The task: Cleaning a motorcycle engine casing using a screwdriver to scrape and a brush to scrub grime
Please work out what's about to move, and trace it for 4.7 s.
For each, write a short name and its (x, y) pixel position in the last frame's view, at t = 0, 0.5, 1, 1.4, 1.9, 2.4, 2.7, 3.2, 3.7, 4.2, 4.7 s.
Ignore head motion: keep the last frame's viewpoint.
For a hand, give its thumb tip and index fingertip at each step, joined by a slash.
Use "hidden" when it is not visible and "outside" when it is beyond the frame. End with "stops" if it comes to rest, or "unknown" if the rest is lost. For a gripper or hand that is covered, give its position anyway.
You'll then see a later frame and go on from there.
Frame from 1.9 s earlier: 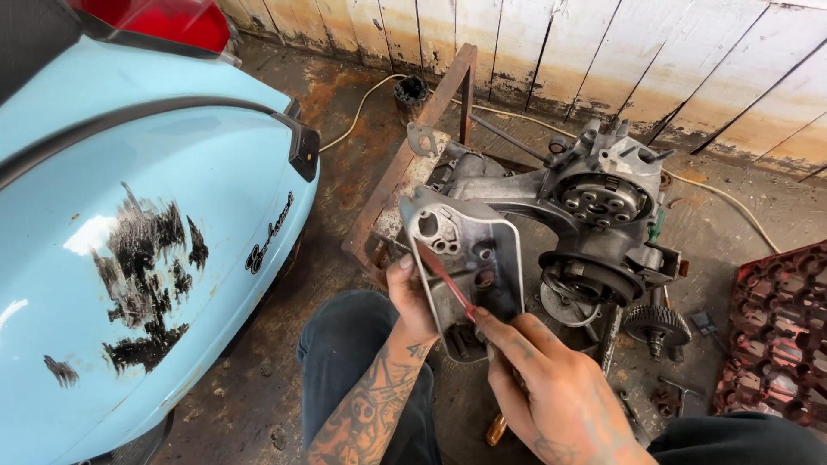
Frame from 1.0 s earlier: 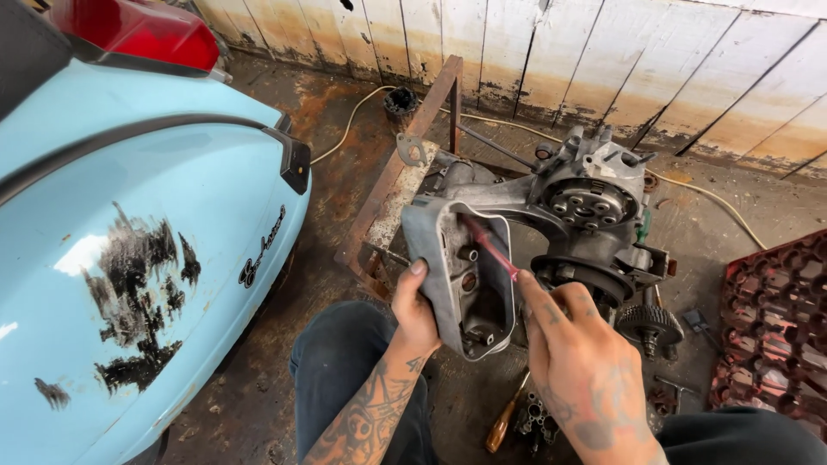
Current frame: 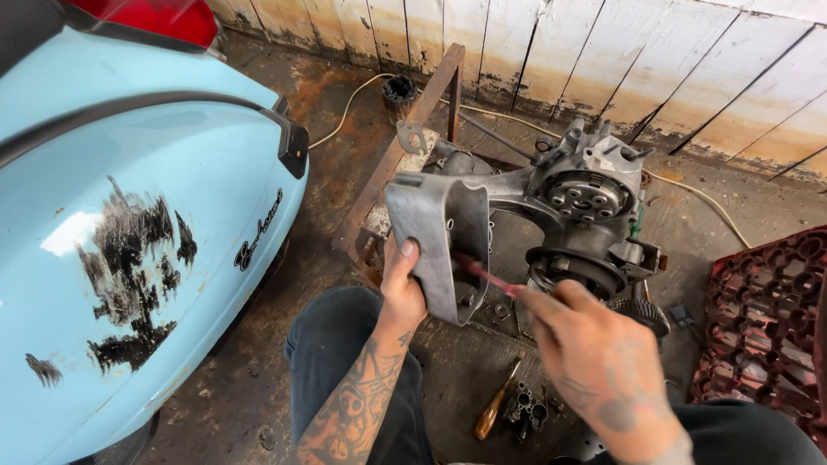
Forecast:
grey metal carburetor box casing: (442, 248) (413, 230) (398, 227) (352, 228) (359, 233) (399, 236) (369, 231) (473, 267) (510, 283) (503, 279) (501, 285)
red toothbrush: (509, 289) (577, 268) (512, 291) (487, 313) (465, 284) (486, 280) (488, 327) (609, 261) (561, 299) (560, 284) (599, 265)
left hand: (410, 245)/(434, 225) (356, 226)/(385, 197) (345, 231)/(372, 202) (299, 248)/(319, 209) (302, 242)/(324, 205) (346, 249)/(370, 224) (318, 245)/(344, 209) (446, 259)/(461, 218) (520, 301)/(480, 232) (515, 302)/(473, 226) (505, 319)/(534, 256)
right hand: (544, 320)/(521, 283) (614, 306)/(608, 272) (538, 311)/(529, 281) (515, 312)/(488, 316) (493, 319)/(483, 291) (511, 308)/(501, 289) (511, 348)/(492, 338) (622, 309)/(621, 272) (597, 329)/(577, 298) (589, 309)/(578, 284) (575, 301)/(571, 278)

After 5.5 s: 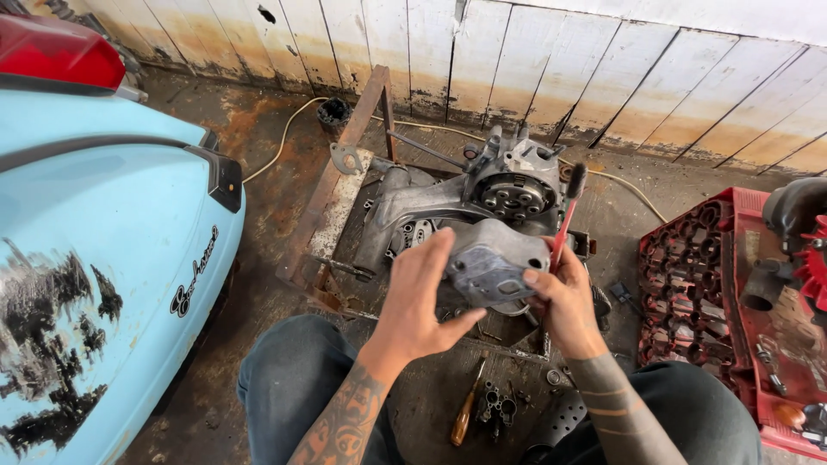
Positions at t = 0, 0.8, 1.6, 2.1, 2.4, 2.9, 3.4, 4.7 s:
grey metal carburetor box casing: (491, 267) (479, 313) (427, 267) (424, 271) (426, 276) (424, 275) (434, 279) (414, 281)
red toothbrush: (561, 235) (544, 228) (548, 227) (537, 236) (518, 249) (533, 239) (508, 256) (493, 270)
left hand: (487, 313)/(458, 230) (458, 313)/(473, 310) (417, 292)/(425, 259) (409, 294)/(417, 258) (419, 300)/(424, 259) (417, 302)/(424, 254) (416, 289)/(430, 266) (367, 271)/(442, 266)
right hand: (518, 270)/(523, 237) (552, 257)/(515, 232) (555, 253)/(543, 244) (548, 258)/(536, 245) (531, 270)/(527, 256) (544, 261)/(541, 244) (522, 274)/(516, 255) (510, 278)/(506, 268)

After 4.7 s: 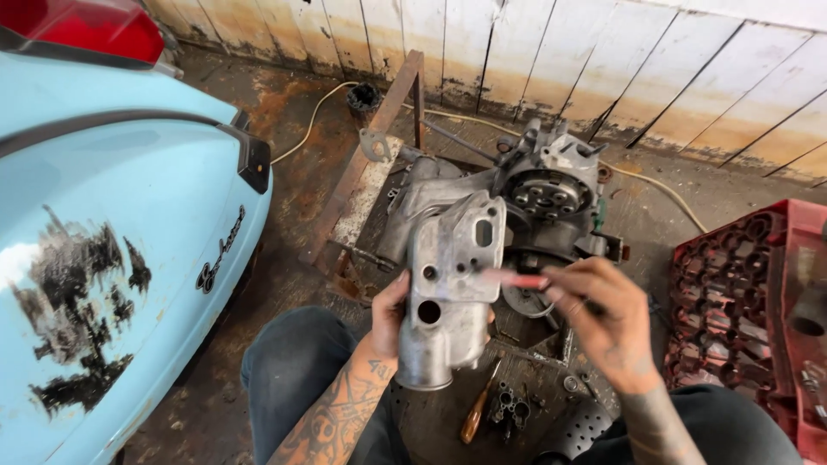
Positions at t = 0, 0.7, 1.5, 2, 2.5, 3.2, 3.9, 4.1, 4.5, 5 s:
grey metal carburetor box casing: (451, 287) (471, 287) (472, 284) (478, 269) (486, 284) (487, 309) (487, 313) (499, 313) (516, 331) (513, 333)
red toothbrush: (532, 282) (535, 285) (533, 289) (565, 271) (596, 260) (600, 282) (553, 257) (567, 257) (596, 253) (598, 249)
left hand: (405, 273)/(480, 273) (458, 296)/(469, 276) (466, 295)/(471, 245) (492, 325)/(451, 243) (484, 325)/(453, 251) (478, 341)/(467, 272) (477, 344)/(506, 285) (502, 354)/(507, 280) (422, 268)/(472, 276) (460, 318)/(493, 305)
right hand: (550, 292)/(546, 281) (554, 291)/(546, 280) (551, 303)/(547, 289) (583, 278)/(581, 272) (614, 268)/(609, 263) (611, 295)/(612, 279) (531, 305)/(524, 280) (546, 300)/(533, 279) (582, 298)/(562, 271) (614, 256)/(562, 249)

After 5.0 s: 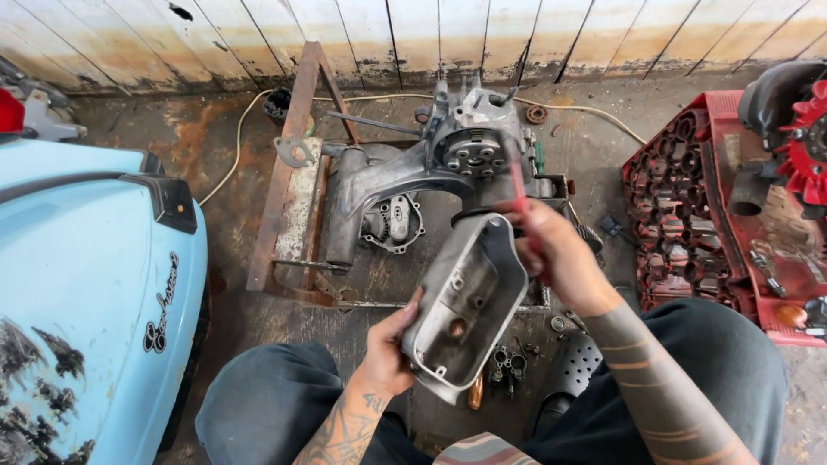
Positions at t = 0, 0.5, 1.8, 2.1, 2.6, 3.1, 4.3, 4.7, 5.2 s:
grey metal carburetor box casing: (465, 307) (425, 278) (402, 274) (406, 281) (399, 280) (405, 283) (371, 267) (385, 269) (402, 272)
red toothbrush: (522, 204) (473, 256) (431, 275) (430, 272) (422, 283) (437, 260) (466, 254) (474, 241) (458, 241)
left hand: (414, 307)/(446, 283) (378, 299)/(406, 271) (378, 297)/(372, 250) (390, 312)/(378, 252) (367, 305)/(374, 253) (379, 309)/(377, 256) (372, 301)/(338, 247) (386, 303)/(354, 249) (399, 298)/(364, 249)
right hand: (534, 208)/(492, 212) (514, 293)/(493, 250) (460, 330)/(446, 275) (456, 329)/(443, 274) (450, 327)/(436, 281) (468, 303)/(450, 257) (500, 266)/(486, 247) (506, 252)/(490, 233) (489, 250)/(465, 242)

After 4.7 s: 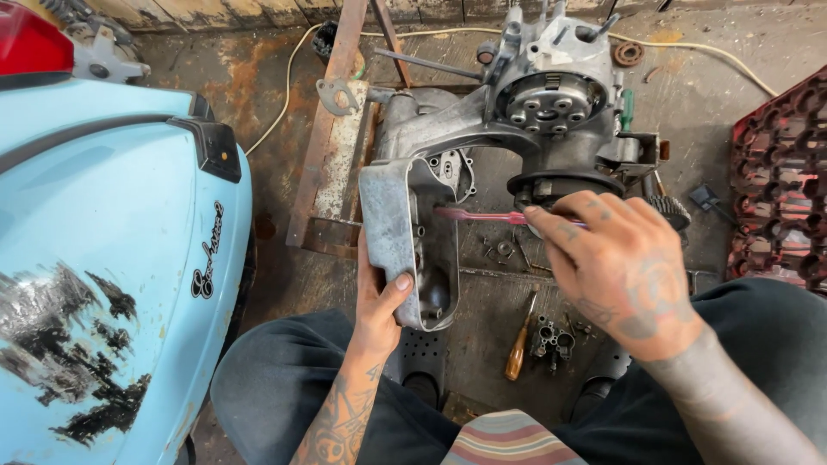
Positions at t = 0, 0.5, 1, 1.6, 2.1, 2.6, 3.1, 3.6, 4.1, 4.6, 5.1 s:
grey metal carburetor box casing: (411, 243) (430, 246) (420, 244) (402, 237) (417, 237) (422, 238) (411, 235) (405, 237) (416, 243) (432, 247) (435, 255)
red toothbrush: (510, 218) (493, 216) (489, 253) (481, 241) (546, 187) (489, 244) (499, 251) (499, 250) (502, 234) (485, 225) (471, 224)
left hand: (409, 280)/(379, 219) (424, 275)/(391, 218) (406, 271)/(374, 223) (393, 270)/(377, 213) (417, 267)/(384, 216) (435, 263)/(387, 210) (412, 264)/(373, 211) (399, 261)/(363, 214) (398, 266)/(373, 219) (401, 260)/(389, 218) (393, 273)/(400, 230)
right hand: (549, 233)/(531, 210) (528, 228)/(502, 218) (524, 266)/(502, 263) (512, 266)/(500, 238) (583, 196)/(566, 181) (526, 255)/(510, 255) (535, 250)/(519, 252) (532, 254)/(522, 255) (537, 240)/(518, 235) (516, 245)/(500, 226) (501, 245)/(488, 228)

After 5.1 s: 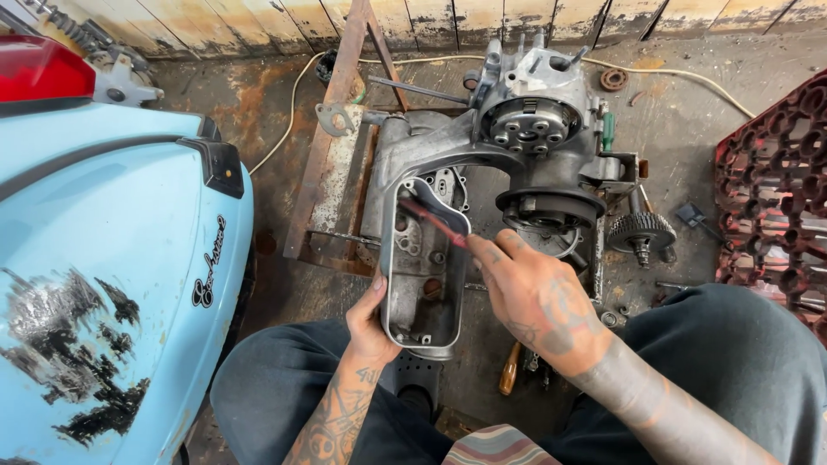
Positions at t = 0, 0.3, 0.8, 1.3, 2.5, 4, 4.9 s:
grey metal carburetor box casing: (425, 267) (425, 271) (424, 248) (465, 242) (422, 271) (406, 250) (385, 253)
red toothbrush: (456, 238) (460, 249) (512, 215) (573, 198) (527, 243) (415, 290) (469, 319)
left hand: (383, 284)/(392, 243) (377, 290)/(391, 251) (372, 265)/(416, 217) (424, 257)/(475, 225) (394, 288)/(412, 244) (374, 277)/(387, 221) (386, 293)/(346, 229)
right hand: (484, 258)/(472, 242) (484, 262)/(477, 251) (532, 230)/(530, 213) (598, 222)/(584, 222) (566, 256)/(539, 256) (459, 361)/(446, 301) (505, 360)/(493, 333)

